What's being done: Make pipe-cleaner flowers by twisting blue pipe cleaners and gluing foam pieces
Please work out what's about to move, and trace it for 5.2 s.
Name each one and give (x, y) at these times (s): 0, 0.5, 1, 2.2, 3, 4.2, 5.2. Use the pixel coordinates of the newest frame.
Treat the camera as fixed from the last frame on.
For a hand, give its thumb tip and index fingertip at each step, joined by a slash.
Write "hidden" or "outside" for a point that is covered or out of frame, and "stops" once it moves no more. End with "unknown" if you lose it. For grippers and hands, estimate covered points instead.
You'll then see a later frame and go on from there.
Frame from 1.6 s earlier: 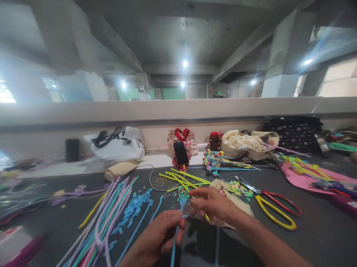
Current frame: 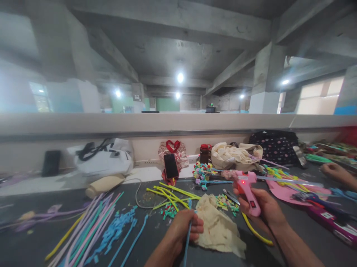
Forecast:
blue pipe cleaner with flower tip: (189, 231) (150, 245) (146, 252) (148, 258) (144, 251) (151, 266) outside
pink hot glue gun: (245, 185) (183, 211) (182, 220) (173, 227) hidden (192, 236) (192, 236)
left hand: (196, 213)/(198, 219) (158, 226)/(158, 234) (156, 226)/(160, 242) (159, 230)/(162, 242) (152, 225)/(157, 237) (163, 249)/(167, 265) (162, 253)/outside
right hand: (248, 190)/(239, 189) (189, 212)/(179, 227) (188, 228)/(191, 249) (180, 233)/(189, 255) unknown

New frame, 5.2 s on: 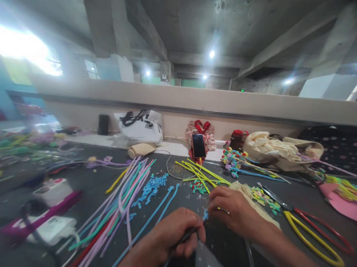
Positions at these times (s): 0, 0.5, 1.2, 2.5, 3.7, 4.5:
blue pipe cleaner with flower tip: (188, 234) (188, 233) (192, 227) (191, 226) (200, 219) (187, 222)
left hand: (200, 222)/(204, 243) (200, 223)/(204, 242) (199, 215)/(199, 240) (204, 208)/(199, 221) (206, 210)/(200, 218) (201, 205)/(195, 217)
right hand: (212, 213)/(210, 216) (211, 209)/(209, 213) (208, 226)/(200, 204) (207, 220)/(202, 211) (206, 207)/(206, 212) (209, 200)/(201, 197)

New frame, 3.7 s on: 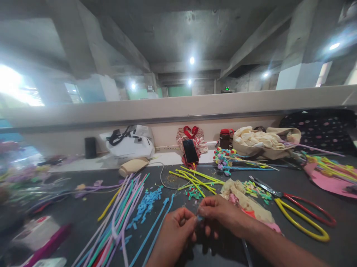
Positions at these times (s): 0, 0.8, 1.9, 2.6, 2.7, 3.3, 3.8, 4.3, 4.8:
blue pipe cleaner with flower tip: (194, 226) (181, 233) (186, 237) (192, 240) (189, 238) (190, 234) (193, 234) (187, 231) (185, 230)
left hand: (200, 216)/(195, 225) (193, 212)/(189, 226) (195, 213)/(198, 228) (201, 225)/(199, 235) (199, 221)/(196, 231) (196, 216)/(193, 225) (199, 218)/(195, 225) (192, 210)/(189, 220) (189, 208)/(187, 219)
right hand: (198, 213)/(200, 218) (200, 205)/(194, 204) (203, 225)/(197, 221) (202, 218)/(193, 205) (202, 205)/(196, 199) (197, 211)/(198, 218) (196, 215)/(199, 220) (204, 203)/(210, 214) (205, 221)/(202, 216)

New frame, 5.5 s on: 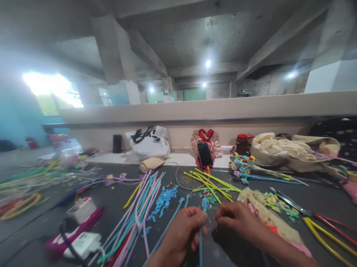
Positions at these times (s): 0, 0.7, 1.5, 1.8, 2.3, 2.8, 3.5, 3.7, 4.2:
blue pipe cleaner with flower tip: (201, 232) (204, 238) (210, 248) (210, 250) (211, 249) (207, 240) (205, 243) stops
left hand: (208, 214)/(204, 223) (211, 221)/(207, 227) (218, 239)/(216, 240) (218, 242)/(216, 242) (218, 235)/(217, 241) (214, 224)/(214, 232) (216, 231)/(216, 239) (218, 229)/(216, 240) (217, 232)/(216, 241)
right hand: (221, 222)/(221, 228) (218, 208)/(221, 218) (216, 217)/(216, 224) (215, 219)/(216, 227) (216, 219)/(218, 226) (219, 203)/(213, 213) (218, 230)/(211, 223) (217, 231)/(212, 225) (220, 231)/(216, 222)

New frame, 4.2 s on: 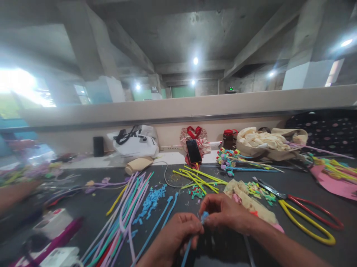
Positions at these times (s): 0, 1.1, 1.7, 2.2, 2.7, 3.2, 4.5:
blue pipe cleaner with flower tip: (191, 239) (198, 231) (191, 226) (196, 231) (203, 233) stops
left hand: (203, 226)/(202, 234) (199, 213)/(195, 219) (181, 197)/(180, 202) (194, 209)/(196, 213) (200, 211)/(202, 219) (203, 214)/(203, 223) (202, 218)/(204, 222)
right hand: (205, 224)/(201, 216) (196, 229)/(193, 242) (204, 255)/(207, 257) (200, 212)/(200, 217) (202, 212)/(201, 220) (208, 211)/(207, 219) (208, 217)/(209, 223)

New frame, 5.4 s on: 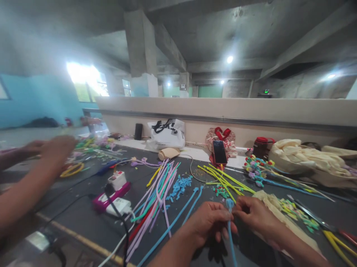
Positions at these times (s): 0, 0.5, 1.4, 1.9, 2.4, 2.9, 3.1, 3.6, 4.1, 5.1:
blue pipe cleaner with flower tip: (229, 231) (225, 235) (231, 232) (226, 234) (229, 232) (231, 236) (231, 237) (228, 235) (224, 231) (218, 233)
left hand: (230, 218)/(232, 220) (223, 207)/(222, 211) (227, 207)/(227, 211) (229, 212)/(225, 216) (229, 208)/(227, 214) (233, 213)/(229, 223) (233, 215)/(230, 226) (231, 214)/(226, 220) (229, 210)/(226, 223) (225, 207)/(227, 210)
right hand: (238, 213)/(240, 218) (236, 217)/(238, 221) (233, 205)/(227, 210) (235, 211)/(228, 215) (235, 208)/(226, 210) (238, 210)/(233, 215) (235, 205)/(235, 219) (237, 197)/(242, 207) (230, 214)/(226, 213) (239, 205)/(236, 205)

